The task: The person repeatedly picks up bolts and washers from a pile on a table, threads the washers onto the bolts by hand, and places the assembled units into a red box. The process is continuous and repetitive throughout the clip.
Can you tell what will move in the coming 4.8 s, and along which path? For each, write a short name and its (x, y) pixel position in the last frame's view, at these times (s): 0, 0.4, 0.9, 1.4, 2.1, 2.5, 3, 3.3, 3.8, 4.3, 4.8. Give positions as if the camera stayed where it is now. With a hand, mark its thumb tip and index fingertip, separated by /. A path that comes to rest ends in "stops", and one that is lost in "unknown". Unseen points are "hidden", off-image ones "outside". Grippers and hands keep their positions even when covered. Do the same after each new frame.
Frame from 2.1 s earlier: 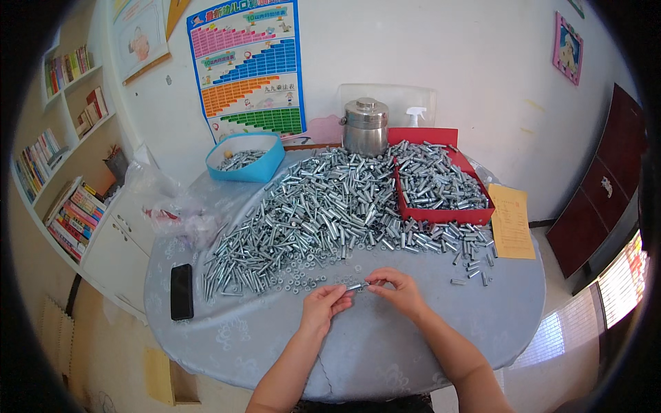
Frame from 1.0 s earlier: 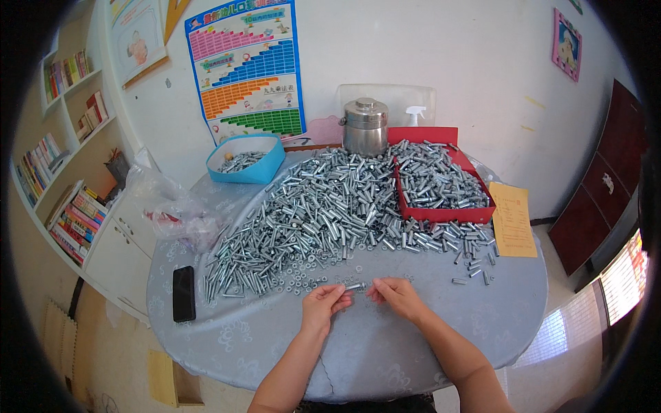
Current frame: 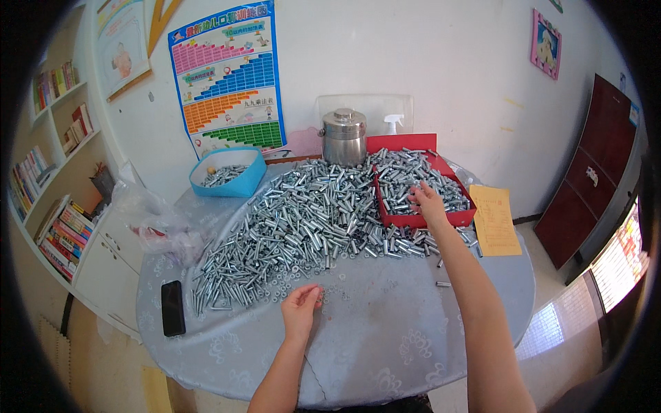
silver metal sleeve: hidden (370, 252) (365, 253) (368, 283) (362, 285) (367, 288) (358, 299) (356, 308) (319, 292) (322, 292) (325, 292)
silver threaded bolt: hidden hidden hidden hidden hidden (315, 294) (344, 302) (350, 309) (320, 290) (324, 290) (327, 290)
left hand: (316, 290)/(317, 285) (307, 290)/(308, 287) (288, 290)/(286, 281) (258, 290)/(251, 282) (255, 281)/(253, 278) (326, 287)/(325, 286) (339, 300)/(343, 302) (349, 304)/(352, 303) (313, 288)/(318, 297) (316, 289)/(322, 293) (318, 290)/(324, 298)
right hand: (417, 187)/(415, 184) (368, 254)/(371, 249) (373, 255)/(370, 252) (371, 289)/(369, 279) (369, 285)/(364, 273) (366, 293)/(361, 287) (358, 305)/(356, 294) (352, 315)/(350, 304) (350, 277)/(351, 271) (343, 279)/(346, 270) (346, 278)/(346, 273)

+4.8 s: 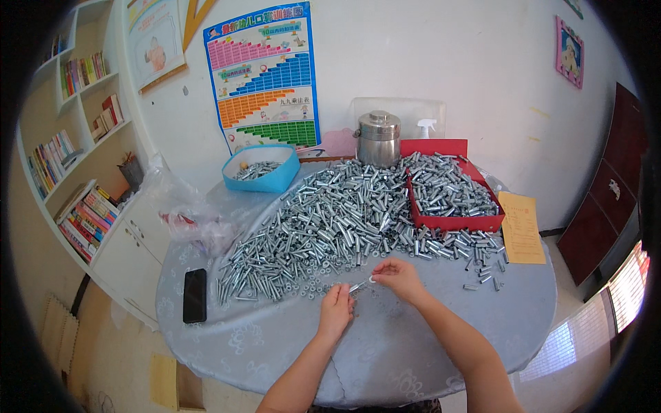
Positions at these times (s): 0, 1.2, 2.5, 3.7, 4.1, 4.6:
silver metal sleeve: (354, 288) (366, 299) (361, 297) (357, 287) (363, 290) (364, 290)
silver threaded bolt: (356, 287) (366, 299) (361, 297) (358, 286) (363, 290) (364, 290)
flat silver washer: (373, 279) (373, 295) hidden hidden hidden hidden
left hand: (347, 286)/(352, 295) (359, 293)/(370, 303) (355, 291)/(366, 299) (350, 289)/(357, 293) (354, 289)/(359, 295) (355, 290)/(363, 297)
right hand: (375, 276)/(376, 271) (377, 285)/(375, 281) (370, 292)/(371, 288) (380, 284)/(379, 276) (379, 289)/(375, 280) (379, 291)/(376, 283)

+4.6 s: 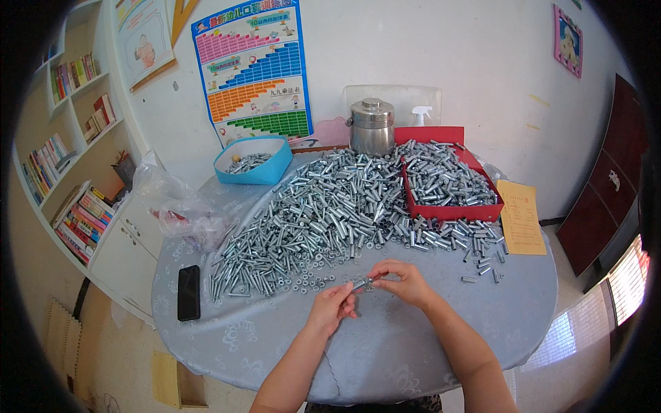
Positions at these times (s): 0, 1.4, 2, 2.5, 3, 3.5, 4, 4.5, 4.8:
silver metal sleeve: (359, 284) (394, 249) hidden hidden hidden hidden hidden hidden hidden
silver threaded bolt: (359, 284) (394, 249) hidden hidden hidden hidden hidden hidden hidden
silver metal sleeve: hidden hidden hidden (386, 244) (378, 278) (381, 279) (365, 293) (361, 284) (343, 274)
silver threaded bolt: hidden hidden hidden hidden (352, 283) (364, 288) (363, 293) (361, 284) (345, 273)
left hand: (350, 284)/(358, 290) (318, 273)/(310, 265) (303, 277)/(300, 275) (299, 280)/(295, 281) (348, 287)/(350, 282) (355, 293)/(359, 287) (357, 287)/(360, 276) (354, 288)/(358, 282) (336, 278)/(340, 274)
right hand: (374, 285)/(372, 276) (405, 247)/(401, 249) (410, 222)/(408, 216) (383, 250)/(391, 245) (387, 283)/(386, 273) (391, 282)/(386, 273) (374, 296)/(370, 289) (379, 283)/(376, 278) (377, 248)/(375, 242)

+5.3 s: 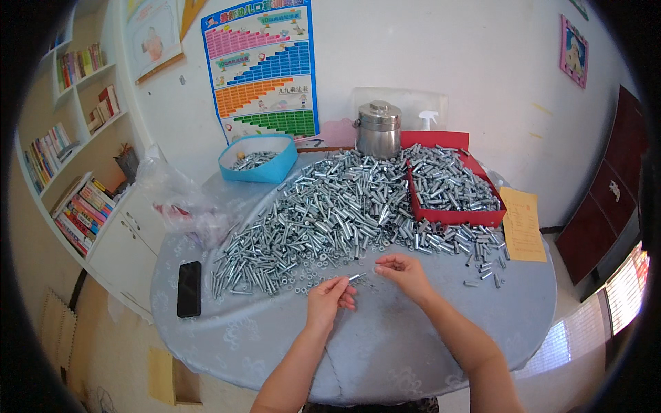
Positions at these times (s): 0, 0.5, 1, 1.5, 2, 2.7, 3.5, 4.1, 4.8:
silver metal sleeve: (353, 278) (361, 285) (352, 280) (358, 283) (362, 285) (357, 281) (369, 290) (365, 287) (424, 216)
silver threaded bolt: (355, 277) (361, 285) (355, 279) (360, 282) (362, 285) (358, 280) (369, 290) (365, 287) (424, 216)
flat silver washer: (377, 267) (368, 281) hidden hidden hidden hidden hidden hidden hidden
small silver hex nut: hidden hidden hidden hidden hidden (376, 252) (380, 290) (375, 285) hidden
left hand: (345, 279)/(351, 281) (352, 285)/(357, 293) (344, 281)/(350, 288) (348, 284)/(354, 290) (352, 285)/(357, 292) (347, 282)/(353, 289) (359, 288)/(364, 297) (353, 284)/(359, 292) (321, 273)/(317, 269)
right hand: (379, 269)/(377, 266) (374, 285)/(372, 276) (374, 295)/(373, 290) (378, 280)/(377, 276) (376, 284)/(373, 276) (377, 256)/(381, 249) (384, 285)/(382, 291) (386, 283)/(377, 288) (434, 218)/(429, 220)

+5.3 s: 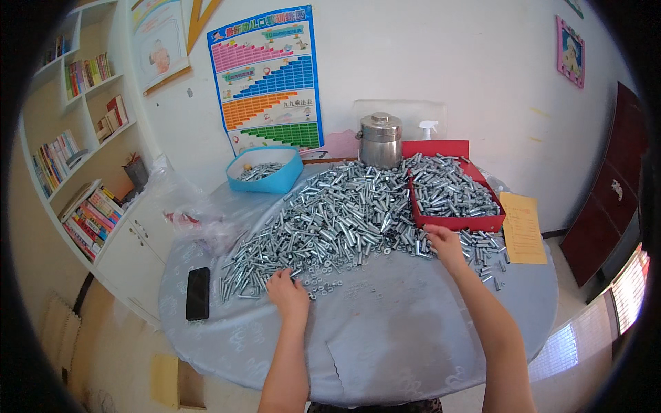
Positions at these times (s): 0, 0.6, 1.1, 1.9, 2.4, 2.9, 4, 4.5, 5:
silver threaded bolt: hidden hidden (337, 290) (367, 294) (371, 301) (339, 285) (353, 293) (363, 299) (370, 294)
silver metal sleeve: hidden (382, 252) (378, 261) (379, 294) (374, 303) (338, 286) (352, 293) (362, 300) (370, 294)
flat silver washer: hidden hidden hidden hidden hidden hidden (391, 263) (373, 297) (375, 293)
left hand: (296, 281)/(289, 270) (309, 276)/(308, 272) (336, 277)/(337, 273) (360, 293)/(365, 290) (370, 295)/(372, 287) (332, 280)/(331, 279) (350, 287)/(351, 284) (359, 295)/(362, 291) (364, 292)/(366, 290)
right hand: (430, 236)/(426, 229) (389, 257)/(381, 251) (375, 268)/(373, 259) (382, 298)/(375, 291) (371, 308)/(372, 301) (396, 260)/(391, 255) (394, 265)/(399, 261) (378, 297)/(375, 291) (379, 294)/(376, 289)

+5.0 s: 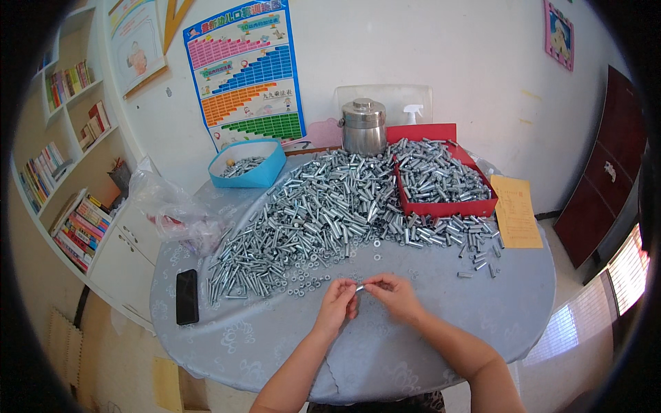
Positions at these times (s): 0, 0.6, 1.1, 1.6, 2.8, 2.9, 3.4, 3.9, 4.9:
right hand: (369, 287)/(366, 283) (372, 293)/(373, 286) (378, 278)/(378, 278) (378, 277)/(371, 280) (401, 248)/(406, 244) (402, 249)/(406, 245) (377, 277)/(373, 271) (374, 284)/(370, 279) (373, 278)/(369, 283)

